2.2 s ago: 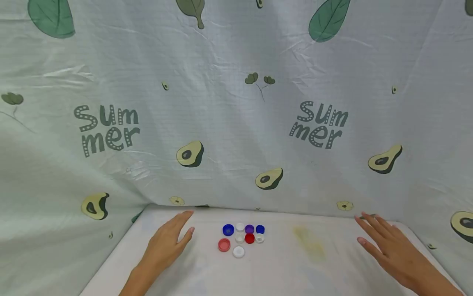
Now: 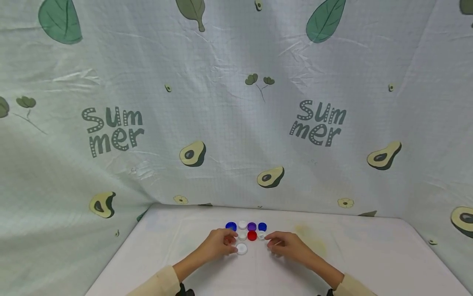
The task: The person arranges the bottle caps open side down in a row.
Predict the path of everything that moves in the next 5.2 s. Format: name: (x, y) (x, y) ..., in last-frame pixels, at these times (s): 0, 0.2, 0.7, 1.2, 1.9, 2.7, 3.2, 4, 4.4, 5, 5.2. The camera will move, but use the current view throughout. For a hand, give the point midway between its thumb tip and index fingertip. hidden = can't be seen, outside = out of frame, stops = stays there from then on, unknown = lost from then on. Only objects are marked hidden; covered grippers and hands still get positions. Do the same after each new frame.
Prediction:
large white bottle cap: (242, 248) (242, 248) (242, 248) (243, 248) (246, 239) (251, 234) (256, 228) (279, 223) (288, 223) (298, 213) (299, 213)
left hand: (235, 244) (236, 245) (237, 246) (238, 249) (242, 241) (247, 235) (252, 228) (274, 224) (280, 219) (289, 216) (291, 215)
right hand: (264, 245) (257, 246) (250, 247) (245, 250) (246, 240) (252, 235) (258, 229) (283, 222) (290, 224) (298, 216) (299, 215)

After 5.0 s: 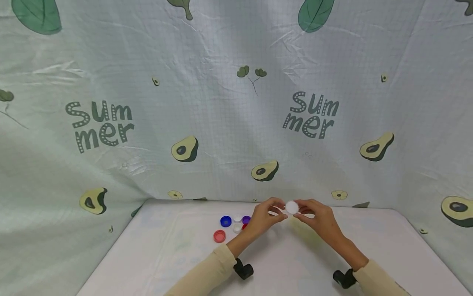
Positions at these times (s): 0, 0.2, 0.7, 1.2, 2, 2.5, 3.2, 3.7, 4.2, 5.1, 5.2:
large white bottle cap: (292, 207) (293, 208) (293, 209) (293, 211) (288, 211) (286, 213) (287, 217) stops
right hand: (292, 210) (293, 210) (292, 212) (293, 213) (287, 214) (285, 215) (286, 219) stops

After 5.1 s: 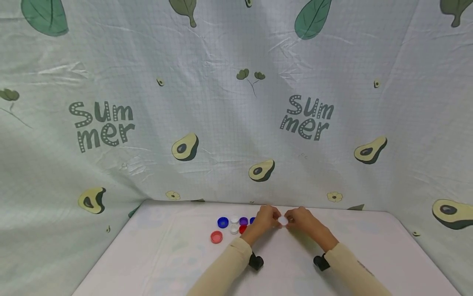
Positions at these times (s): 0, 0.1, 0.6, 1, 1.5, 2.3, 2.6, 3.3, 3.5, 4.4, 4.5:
pink bottle cap: (217, 237) (217, 237) (217, 237) (217, 237) (217, 237) (217, 237) (216, 237) (216, 237) (217, 235) (225, 226) (227, 225)
left hand: (278, 221) (277, 219) (253, 215) (227, 219) (210, 228) (211, 235) (211, 238) (212, 238) (212, 236) (221, 226) (223, 226)
right hand: (283, 223) (284, 223) (276, 222) (249, 231) (226, 240) (219, 236) (218, 237) (218, 239) (218, 237) (225, 227) (228, 226)

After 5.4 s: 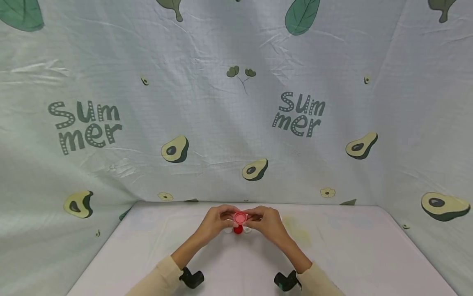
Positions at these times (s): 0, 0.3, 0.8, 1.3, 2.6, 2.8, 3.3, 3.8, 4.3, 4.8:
pink bottle cap: (240, 217) (247, 216) (255, 220) (267, 217) (285, 210) (288, 209) (289, 209) (290, 212) (289, 215) (287, 218)
left hand: (236, 218) (242, 216) (261, 218) (272, 217) (283, 211) (284, 209) (285, 210) (286, 213) (284, 217) (283, 221)
right hand: (241, 219) (247, 218) (254, 216) (264, 218) (285, 211) (287, 212) (287, 211) (289, 213) (287, 217) (288, 221)

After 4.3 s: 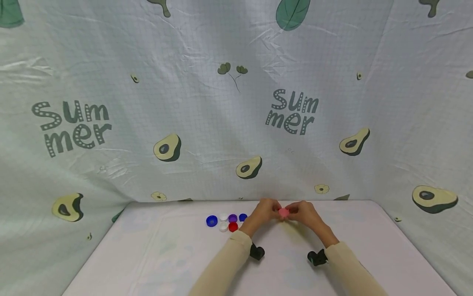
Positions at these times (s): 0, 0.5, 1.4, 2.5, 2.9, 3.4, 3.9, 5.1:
left hand: (279, 215) (278, 219) (226, 205) (199, 217) (201, 219) (203, 219) (206, 222) (208, 214)
right hand: (282, 214) (282, 218) (269, 210) (216, 212) (213, 214) (212, 220) (210, 222) (211, 214)

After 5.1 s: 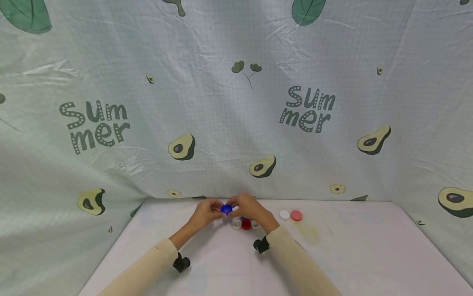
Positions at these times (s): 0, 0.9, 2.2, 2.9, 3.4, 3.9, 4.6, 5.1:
large blue bottle cap: (226, 210) (232, 208) (248, 210) (255, 206) (259, 202) (262, 200) (273, 201) (284, 202)
left hand: (221, 211) (228, 210) (243, 211) (248, 208) (253, 203) (256, 200) (266, 202) (278, 204)
right hand: (224, 212) (230, 209) (245, 211) (254, 208) (262, 206) (264, 205) (273, 203) (283, 205)

